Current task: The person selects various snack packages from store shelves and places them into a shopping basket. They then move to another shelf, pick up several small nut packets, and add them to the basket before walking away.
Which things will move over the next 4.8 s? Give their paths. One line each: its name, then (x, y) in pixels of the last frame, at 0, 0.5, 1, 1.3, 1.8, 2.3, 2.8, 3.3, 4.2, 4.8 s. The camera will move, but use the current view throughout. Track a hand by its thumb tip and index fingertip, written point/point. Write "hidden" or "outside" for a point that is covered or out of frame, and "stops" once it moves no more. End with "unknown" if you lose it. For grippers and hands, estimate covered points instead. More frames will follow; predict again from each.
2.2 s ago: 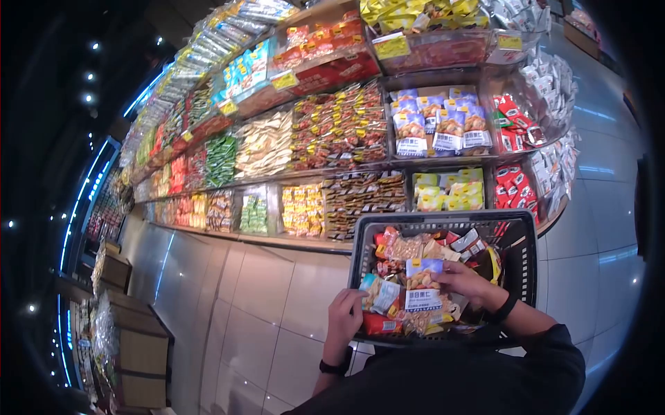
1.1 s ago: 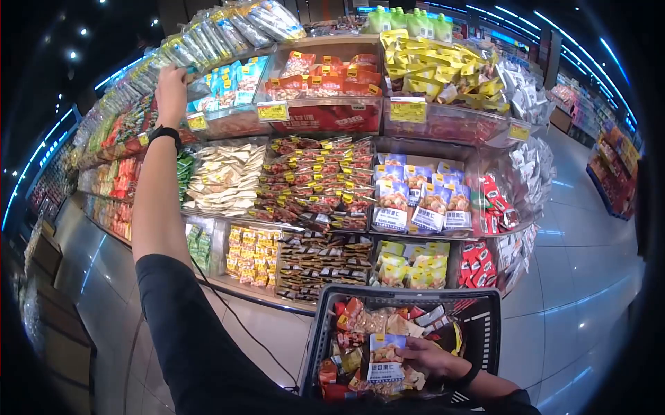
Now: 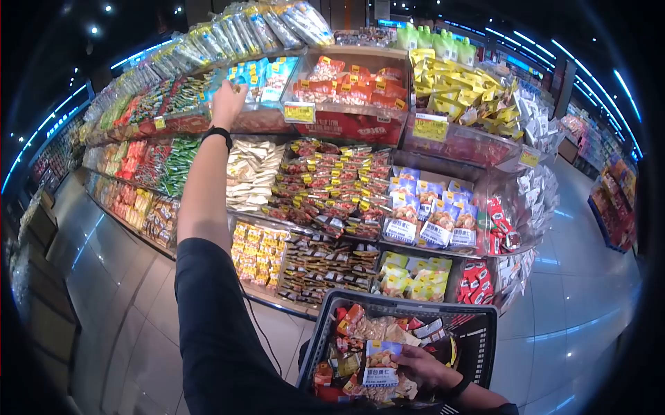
purple and white mixed nut packets: (381, 365) (381, 365) (381, 364) (381, 364) (380, 364) (382, 364) (393, 357) (423, 335) (468, 317) (501, 313)
black shopping basket of snacks: (401, 359) (401, 359) (401, 359) (401, 359) (401, 359) (401, 359) (401, 359) (396, 360) (402, 363) (414, 365)
left hand: (247, 88)/(230, 84) (239, 81)/(235, 85) (222, 78)/(220, 82) (232, 83)/(226, 80) (237, 95)/(230, 86) (235, 98)/(233, 88) (282, 268)/(280, 256) (313, 384)/(305, 376) stops
right hand: (393, 356)/(388, 353) (393, 357)/(388, 353) (392, 356)/(388, 352) (392, 356)/(387, 353) (391, 357)/(385, 354) (392, 357)/(387, 354) (407, 353)/(398, 346) (439, 336)/(432, 332) (482, 311)/(469, 310) (510, 302)/(505, 300)

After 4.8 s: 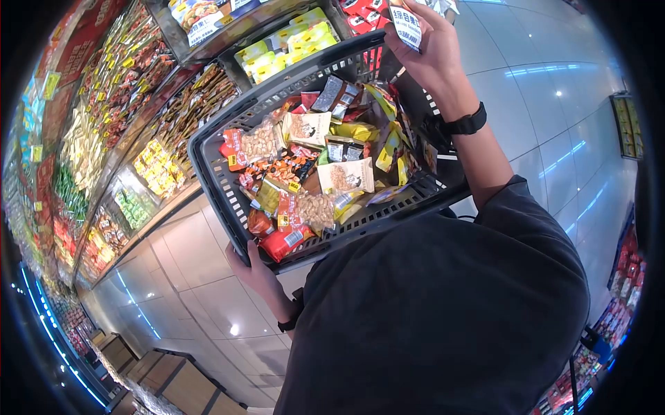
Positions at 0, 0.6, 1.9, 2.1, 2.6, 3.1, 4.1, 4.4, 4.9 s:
purple and white mixed nut packets: (406, 23) (348, 69) (301, 141) (329, 145) (298, 141) (294, 141) (305, 141) (302, 135) (302, 133)
left hand: (250, 242)/(240, 238) (236, 243)/(216, 217) (259, 130)/(300, 116) (258, 132)/(319, 123) (269, 160)/(300, 130) (262, 151)/(288, 126) (257, 136)/(282, 121) (282, 150)/(293, 138) (272, 129)/(284, 118)
right hand: (409, 2)/(396, 1) (364, 53)/(360, 54) (381, 123)/(376, 115) (327, 144)/(330, 139) (391, 112)/(384, 103) (433, 140)/(428, 133) (302, 171)/(260, 136) (287, 149)/(253, 79) (285, 147)/(283, 113)

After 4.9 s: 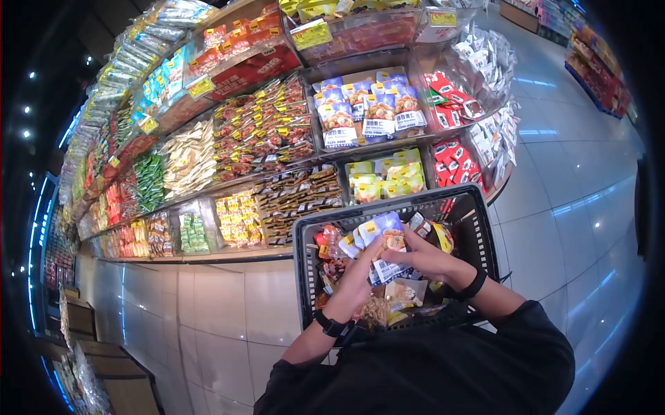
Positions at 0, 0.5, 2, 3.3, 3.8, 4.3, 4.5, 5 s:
purple and white mixed nut packets: (380, 248) (424, 50) (362, 108) stops
black shopping basket of snacks: (393, 266) (393, 266) (398, 267) (223, 318) (206, 322) (194, 273) (187, 273) (188, 255)
left hand: (378, 240)/(384, 235) (362, 239)/(379, 230) (312, 278)/(310, 276) (149, 349)/(166, 352) (140, 351)/(155, 348) (121, 287)/(135, 296) (120, 279)/(132, 289) (134, 250)/(144, 262)
right hand: (385, 255)/(384, 231) (438, 64)/(429, 49) (483, 252)/(484, 249) (259, 275)/(273, 257) (221, 277)/(230, 265) (234, 241)/(238, 231) (231, 245)/(238, 237) (229, 244)/(232, 243)

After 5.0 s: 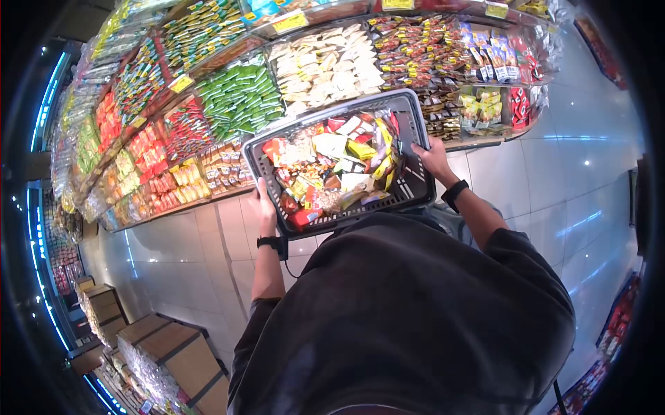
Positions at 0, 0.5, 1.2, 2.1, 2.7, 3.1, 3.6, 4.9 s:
left hand: (261, 179)/(271, 190) (260, 170)/(268, 184) (263, 174)/(273, 185) (263, 178)/(275, 186) (262, 181)/(273, 191) (263, 182)/(274, 190) (263, 187)/(274, 198) (142, 238)/(145, 218)
right hand: (413, 145)/(413, 144) (408, 138)/(411, 142) (414, 141)/(418, 147) (419, 144)/(423, 150) (420, 147)/(425, 151) (421, 148)/(426, 151) (428, 154)/(431, 157) (476, 136)/(481, 107)

